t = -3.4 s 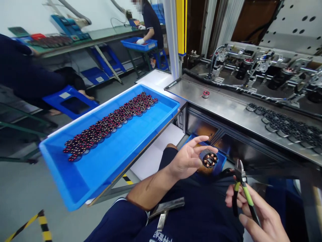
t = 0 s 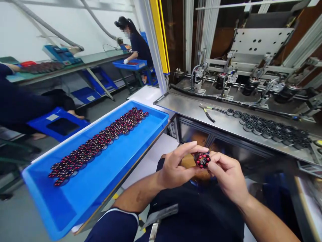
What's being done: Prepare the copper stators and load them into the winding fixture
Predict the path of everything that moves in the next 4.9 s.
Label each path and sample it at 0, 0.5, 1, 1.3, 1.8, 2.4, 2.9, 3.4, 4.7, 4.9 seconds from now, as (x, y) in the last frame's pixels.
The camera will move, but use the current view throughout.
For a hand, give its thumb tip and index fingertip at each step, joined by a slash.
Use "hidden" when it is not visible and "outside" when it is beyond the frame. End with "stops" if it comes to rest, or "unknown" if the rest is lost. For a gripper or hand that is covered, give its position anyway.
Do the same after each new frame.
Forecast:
copper-wound stator: (203, 160) (204, 163) (203, 158) (206, 167) (209, 166) (207, 164) (207, 172) stops
left hand: (202, 169)/(195, 143) (209, 178)/(195, 143) (204, 171)/(196, 138) (207, 182)/(203, 146) (207, 178)/(204, 150) (208, 182)/(210, 156) (213, 179)/(213, 162) (213, 178)/(213, 160) (210, 187)/(211, 163) (212, 187)/(211, 163)
right hand: (207, 164)/(209, 173) (212, 188)/(205, 183) (205, 190)/(203, 187) (210, 166)/(213, 179) (215, 178)/(216, 174) (217, 169)/(218, 175) (215, 173)/(216, 174) (214, 170)/(217, 167) (219, 179)/(219, 172) (218, 179)/(217, 179)

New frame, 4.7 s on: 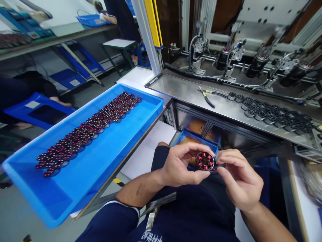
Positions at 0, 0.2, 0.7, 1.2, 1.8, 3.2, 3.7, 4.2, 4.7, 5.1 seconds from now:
copper-wound stator: (205, 161) (205, 162) (207, 160) (212, 161) (211, 160) (216, 165) (215, 161) (214, 162) (219, 165) (219, 163)
left hand: (210, 178)/(212, 153) (212, 177)/(212, 153) (215, 179)/(215, 153) (217, 179)/(217, 155) (222, 182)/(209, 149) (210, 177)/(215, 163) (220, 181)/(213, 151) (212, 174)/(218, 157) (217, 165)/(222, 163) (218, 168)/(219, 159)
right hand: (219, 169)/(220, 162) (218, 168)/(218, 170) (217, 172)/(225, 159) (220, 167)/(216, 172) (222, 165)/(221, 165) (227, 167)/(226, 168) (224, 157)/(221, 167) (222, 154)/(219, 163) (230, 170)/(228, 171) (226, 169)/(229, 162)

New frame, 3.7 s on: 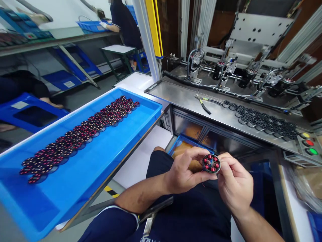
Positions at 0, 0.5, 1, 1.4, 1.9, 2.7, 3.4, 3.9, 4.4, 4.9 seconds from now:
copper-wound stator: (211, 164) (210, 165) (215, 168) (215, 166) (214, 165) (218, 169) (220, 155) (221, 164) (216, 151) (224, 163)
left hand: (216, 184)/(209, 154) (209, 176)/(214, 160) (213, 168)/(218, 166) (214, 170)/(215, 162) (199, 163)/(207, 147) (215, 157)/(228, 178) (219, 169)/(220, 150) (225, 177)/(220, 159) (216, 167)/(209, 150) (220, 183)/(216, 142)
right hand: (220, 161)/(217, 170) (218, 158)/(215, 166) (225, 173)/(224, 173) (222, 172)/(224, 164) (227, 168)/(226, 169) (234, 168)/(232, 169) (238, 162)/(237, 164) (235, 164)/(235, 165) (219, 165)/(217, 174) (219, 171)/(226, 155)

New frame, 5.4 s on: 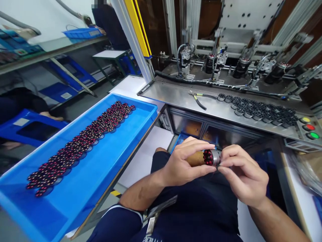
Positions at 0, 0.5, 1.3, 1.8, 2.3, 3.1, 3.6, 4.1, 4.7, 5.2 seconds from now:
green-handled wire cutters: (198, 98) (198, 98) (198, 98) (197, 97) (213, 112) (207, 168) (209, 169) (206, 169) (207, 168) (212, 162)
copper-wound stator: (212, 157) (209, 157) (195, 161) (173, 139) (172, 146) (193, 147) (192, 149) (191, 153) (193, 155) (195, 156)
left hand: (217, 173)/(217, 149) (211, 164)/(217, 150) (199, 177)/(203, 155) (178, 149)/(178, 134) (173, 143)/(176, 139) (198, 156)/(197, 141) (196, 156)/(196, 142) (194, 156)/(195, 148) (198, 160)/(197, 152) (197, 162)/(199, 154)
right hand: (220, 169)/(222, 168) (238, 160)/(235, 158) (228, 145)/(226, 142) (193, 104)/(198, 95) (213, 123)/(209, 116) (205, 178)/(203, 159) (207, 178)/(203, 161) (205, 178)/(201, 158) (206, 176)/(203, 159) (210, 171)/(207, 157)

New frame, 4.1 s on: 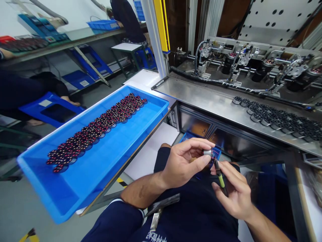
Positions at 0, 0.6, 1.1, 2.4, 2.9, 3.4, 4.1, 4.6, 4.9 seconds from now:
green-handled wire cutters: (219, 173) (220, 173) (225, 168) (227, 183) (231, 178) (241, 179) (236, 170) (197, 92) (193, 94)
copper-wound stator: (207, 155) (209, 158) (210, 159) (210, 157) (208, 156) (205, 153) (184, 152) (114, 130) hidden
left hand: (211, 159)/(213, 151) (214, 163)/(214, 155) (212, 166)/(215, 158) (209, 166)/(213, 153) (207, 162)/(211, 151) (206, 163)/(206, 147) (175, 165)/(180, 132) (117, 126)/(115, 124) (117, 124)/(117, 124)
right hand: (215, 182)/(214, 162) (216, 181)/(217, 163) (220, 176)/(220, 161) (228, 202)/(224, 175) (228, 191)/(221, 171) (239, 194)/(233, 175) (234, 188)/(229, 170) (189, 94)/(196, 89) (183, 113)/(182, 103)

